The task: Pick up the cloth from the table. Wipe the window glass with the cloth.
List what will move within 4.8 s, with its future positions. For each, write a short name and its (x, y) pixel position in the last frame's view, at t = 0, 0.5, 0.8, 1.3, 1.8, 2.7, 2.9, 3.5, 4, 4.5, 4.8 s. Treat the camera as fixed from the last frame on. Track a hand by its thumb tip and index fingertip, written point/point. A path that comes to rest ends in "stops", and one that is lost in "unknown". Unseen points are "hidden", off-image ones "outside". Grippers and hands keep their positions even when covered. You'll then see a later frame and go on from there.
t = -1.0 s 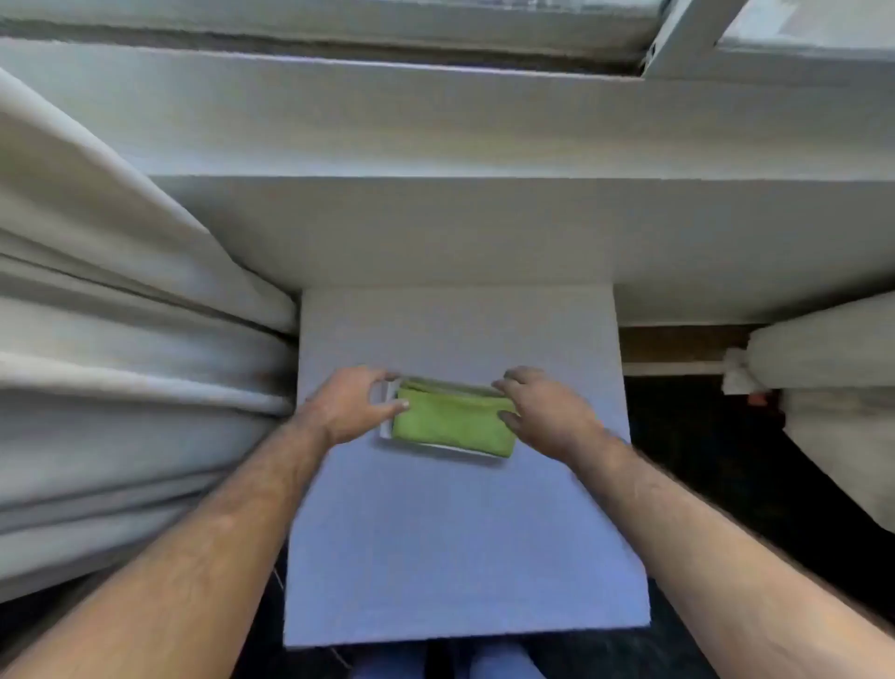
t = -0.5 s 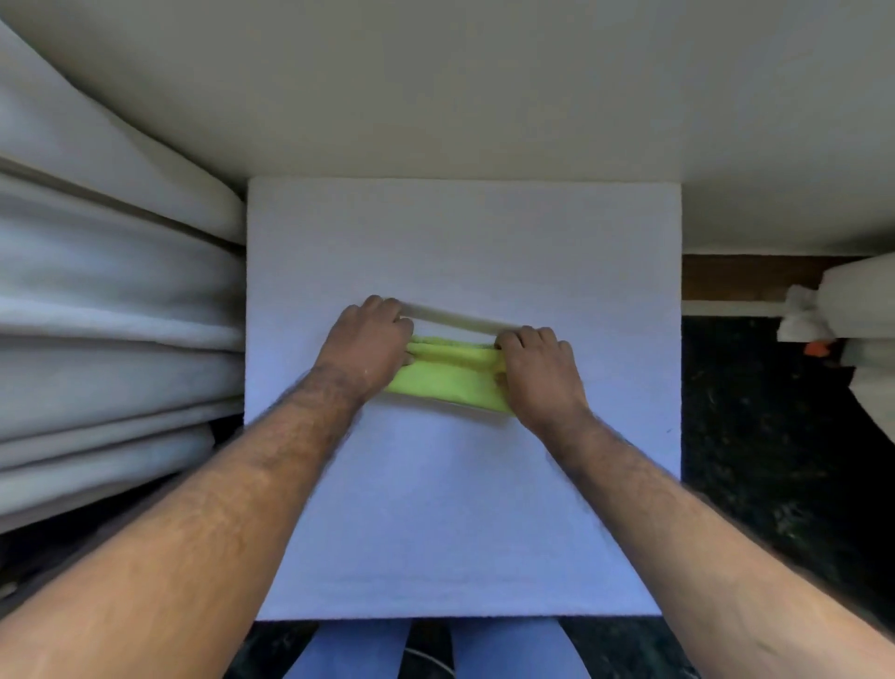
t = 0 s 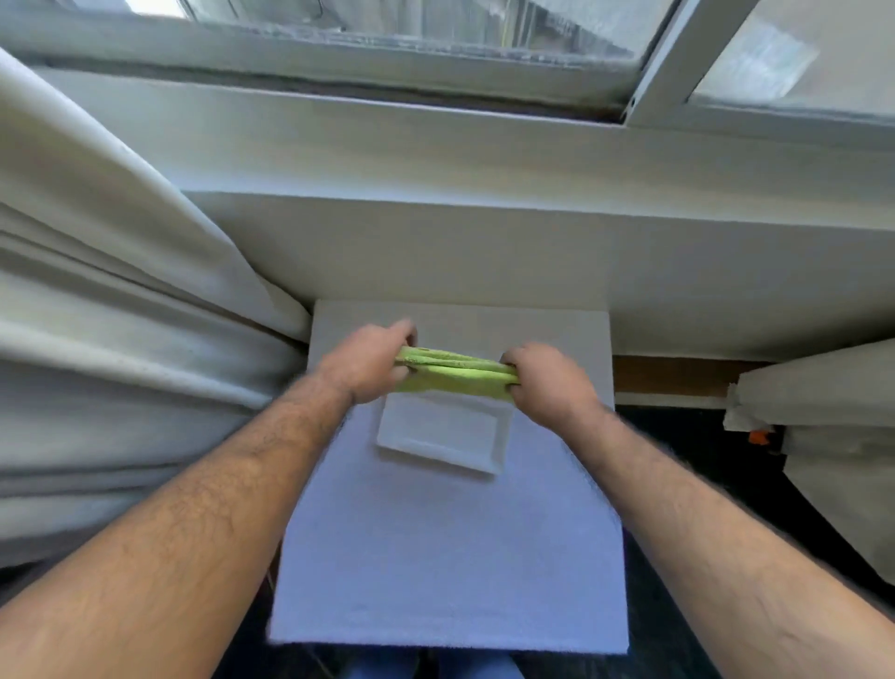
left hand: (403, 371)/(408, 350) outside unknown

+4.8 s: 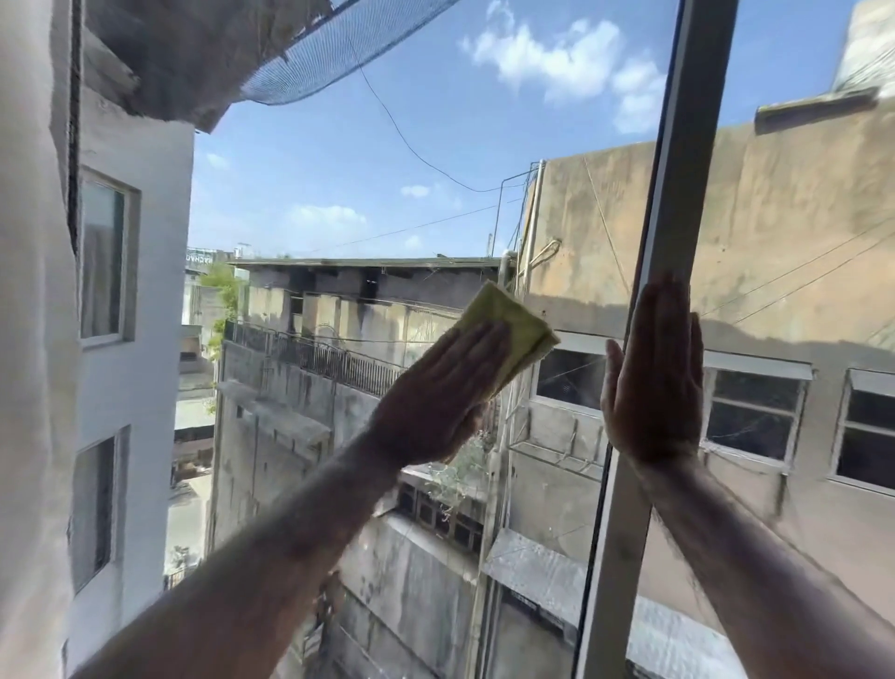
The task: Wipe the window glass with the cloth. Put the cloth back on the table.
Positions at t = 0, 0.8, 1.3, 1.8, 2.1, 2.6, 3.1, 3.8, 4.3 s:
folded lime-green cloth: (478, 357) (403, 302) (306, 268) (451, 331) (447, 330) (457, 337) (428, 437) outside outside
left hand: (477, 392)/(494, 341) (433, 306)/(394, 262) (338, 261)/(284, 244) (481, 332)/(461, 287) (417, 292)/(440, 254) (417, 290)/(441, 258) (376, 424)/(370, 408) outside outside
right hand: (623, 336)/(668, 287) (589, 339)/(667, 286) (592, 338)/(668, 285) (597, 336)/(668, 284) (596, 337)/(670, 285) (588, 338)/(663, 284) (464, 465)/(481, 463) outside outside

